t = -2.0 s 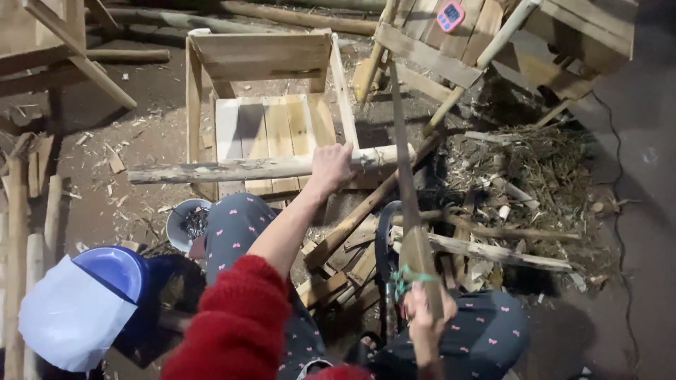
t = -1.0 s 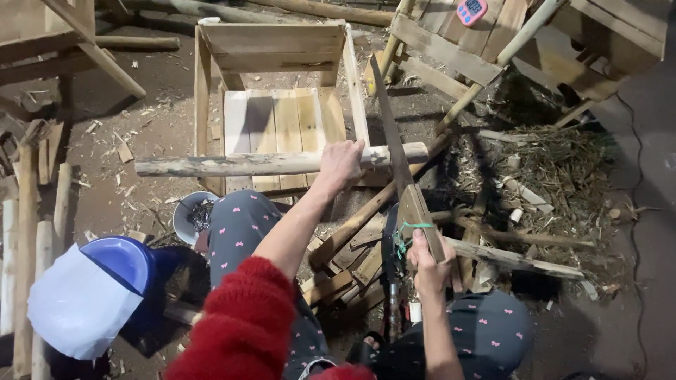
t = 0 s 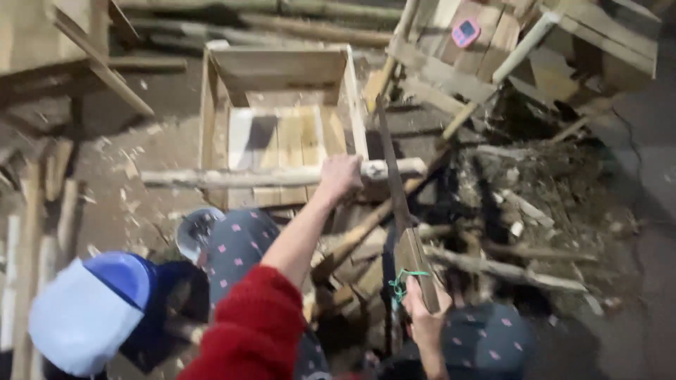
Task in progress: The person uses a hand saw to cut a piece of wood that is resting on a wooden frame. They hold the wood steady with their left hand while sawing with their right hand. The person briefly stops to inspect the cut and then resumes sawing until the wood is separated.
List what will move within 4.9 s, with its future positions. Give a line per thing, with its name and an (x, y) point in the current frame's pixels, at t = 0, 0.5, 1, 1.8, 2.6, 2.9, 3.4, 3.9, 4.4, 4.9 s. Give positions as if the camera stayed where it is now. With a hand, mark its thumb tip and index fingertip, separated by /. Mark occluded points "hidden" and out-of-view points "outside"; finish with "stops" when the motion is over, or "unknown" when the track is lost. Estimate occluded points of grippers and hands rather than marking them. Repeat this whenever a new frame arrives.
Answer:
peeled pale wooden log: (285, 176) (278, 176) (278, 177) (280, 179) (274, 179) (269, 177) (275, 181) (281, 178) (288, 177) (288, 178)
hand saw with wooden handle and green string: (401, 213) (399, 212) (383, 215) (382, 212) (413, 237) (442, 294) (563, 291) (534, 254) (529, 224) (539, 226)
left hand: (353, 181)/(352, 170) (349, 170)/(347, 168) (345, 169)/(346, 169) (350, 171)/(351, 171) (352, 180)/(344, 180) (351, 178)/(344, 181) (340, 178)/(360, 153) (328, 175)/(325, 153) (326, 173)/(327, 164) (327, 170)/(328, 164)
right hand: (411, 283)/(411, 282) (398, 283)/(396, 290) (400, 284)/(397, 293) (401, 286)/(394, 290) (401, 302)/(399, 303) (408, 303)/(405, 305) (472, 260)/(467, 270) (462, 267)/(478, 274) (437, 269)/(444, 270) (484, 283)/(491, 276)

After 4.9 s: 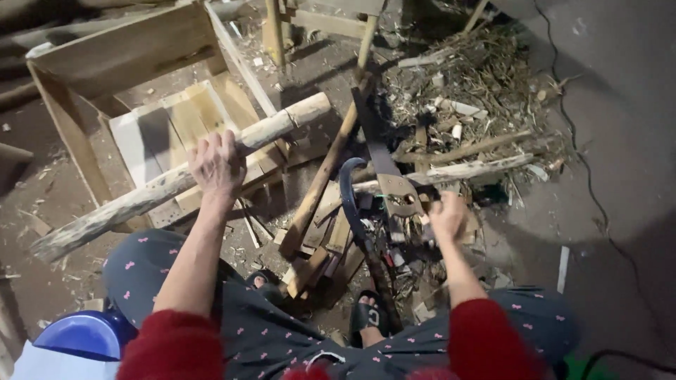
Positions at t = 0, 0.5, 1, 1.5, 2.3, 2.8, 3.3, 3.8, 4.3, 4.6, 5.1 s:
peeled pale wooden log: (190, 175) (193, 171) (186, 168) (195, 162) (266, 185) (303, 202) (320, 196) (325, 195) (240, 168) (223, 156) (203, 171)
left hand: (233, 151)/(229, 144) (235, 149)/(230, 143) (234, 156)/(226, 116) (236, 155)/(224, 121) (280, 201)/(281, 173) (287, 206)/(295, 209) (299, 201)/(301, 212) (312, 220)/(307, 211) (272, 179)/(267, 154) (254, 164)/(246, 143) (241, 172)/(233, 149)
right hand: (438, 203)/(442, 195) (406, 274)/(419, 266) (388, 262)/(394, 267) (376, 247)/(384, 249) (416, 148)/(411, 124) (413, 152)/(413, 116) (417, 133)/(432, 124) (408, 130)/(413, 120) (389, 124)/(374, 128) (362, 107)/(348, 115) (327, 110)/(322, 119)

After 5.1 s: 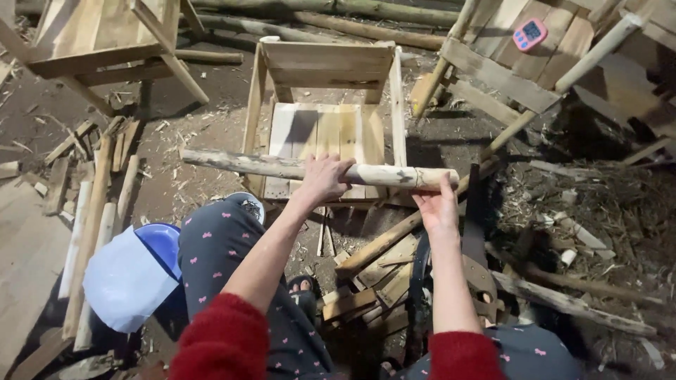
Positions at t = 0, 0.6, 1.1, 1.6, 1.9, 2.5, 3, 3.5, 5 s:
peeled pale wooden log: (320, 171) (313, 168) (316, 163) (311, 159) (308, 160) (303, 163) (302, 161) (305, 164) (304, 170)
hand saw with wooden handle and green string: (473, 237) (473, 237) (473, 237) (473, 237) (474, 237) (469, 230) (451, 206) (400, 209) (383, 208)
left hand: (348, 186)/(351, 165) (371, 181)/(378, 158) (384, 174)/(394, 149) (380, 170)/(392, 146) (381, 170)/(393, 146) (378, 173)/(389, 150) (368, 171)/(382, 151) (363, 172)/(380, 154) (384, 175)/(382, 164)
right hand: (449, 170)/(439, 175) (444, 185)/(438, 179) (400, 199)/(401, 191) (447, 236)/(456, 231) (460, 286)/(478, 289) (474, 258)/(479, 259) (479, 276)/(476, 279) (433, 269)/(427, 274) (404, 272)/(403, 274)

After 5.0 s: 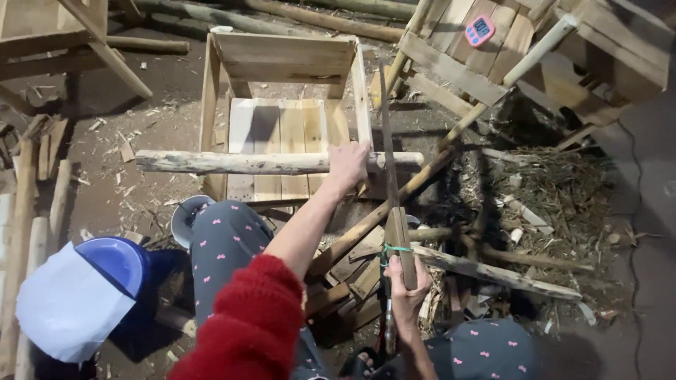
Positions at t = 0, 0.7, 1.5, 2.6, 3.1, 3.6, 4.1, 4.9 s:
hand saw with wooden handle and green string: (394, 201) (399, 212) (397, 211) (400, 219) (396, 189) (403, 181) (399, 184) (396, 230)
left hand: (361, 167)/(360, 156) (361, 155)/(360, 158) (367, 152)/(363, 146) (365, 162)/(367, 157) (363, 158)/(367, 157) (364, 160)/(367, 158) (361, 168)/(363, 165) (359, 157)/(362, 151)
right hand: (394, 260)/(392, 262) (397, 272)/(397, 272) (397, 284)/(391, 284) (397, 280)/(401, 288) (397, 263)/(417, 268) (398, 248)/(394, 257) (393, 247)/(388, 260) (405, 309)/(400, 316)

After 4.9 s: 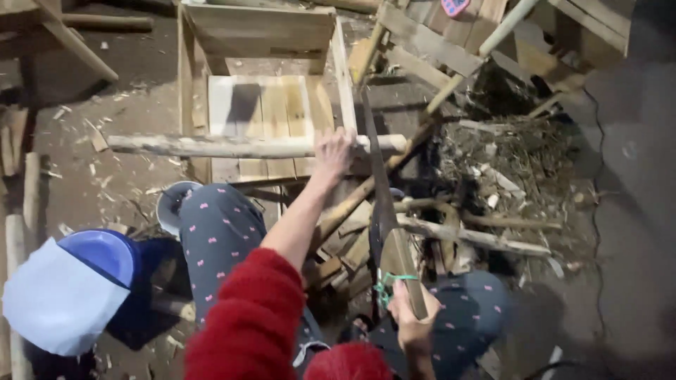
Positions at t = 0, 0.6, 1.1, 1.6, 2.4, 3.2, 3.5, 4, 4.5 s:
peeled pale wooden log: (258, 147) (274, 172) (254, 160) (263, 148) (264, 152) (268, 150) (266, 153) (263, 145) (268, 149)
hand saw with wooden handle and green string: (386, 211) (391, 209) (391, 210) (383, 211) (387, 208) (386, 205) (385, 202) (384, 183) (393, 203)
right hand: (397, 286)/(392, 292) (407, 277)/(406, 282) (410, 283)/(403, 284) (383, 284)/(382, 279) (393, 275)/(389, 280) (389, 277)/(386, 278) (390, 272)/(386, 277) (382, 257)/(395, 255) (401, 276)/(396, 273)

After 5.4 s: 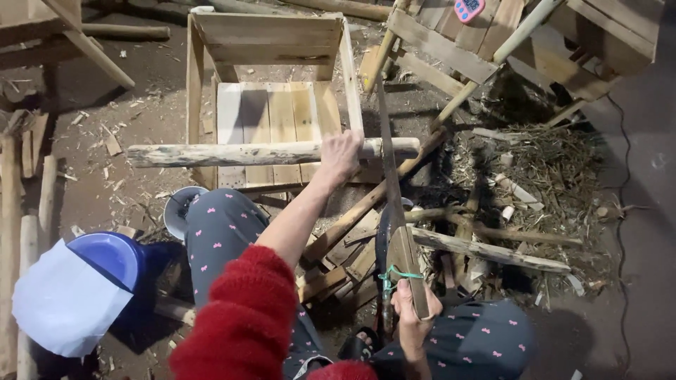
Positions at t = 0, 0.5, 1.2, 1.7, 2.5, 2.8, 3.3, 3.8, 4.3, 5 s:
hand saw with wooden handle and green string: (395, 206) (393, 200) (394, 207) (391, 209) (388, 219) (393, 220) (390, 190) (384, 181) (385, 208) (383, 204)
left hand: (346, 140)/(348, 143) (348, 145)/(352, 141) (348, 143)/(354, 138) (346, 150)/(346, 141) (346, 147)/(346, 135) (344, 149)/(344, 149) (347, 158)/(346, 149) (349, 163)/(348, 157) (349, 157)/(354, 144) (346, 151)/(345, 150)
right hand: (403, 283)/(399, 286) (399, 271)/(395, 276) (399, 289)/(393, 299) (393, 282)/(390, 289) (397, 297)/(392, 298) (402, 300)/(396, 300) (390, 254)/(386, 269) (386, 241)/(383, 246) (378, 284)/(378, 280) (384, 279)/(384, 280)

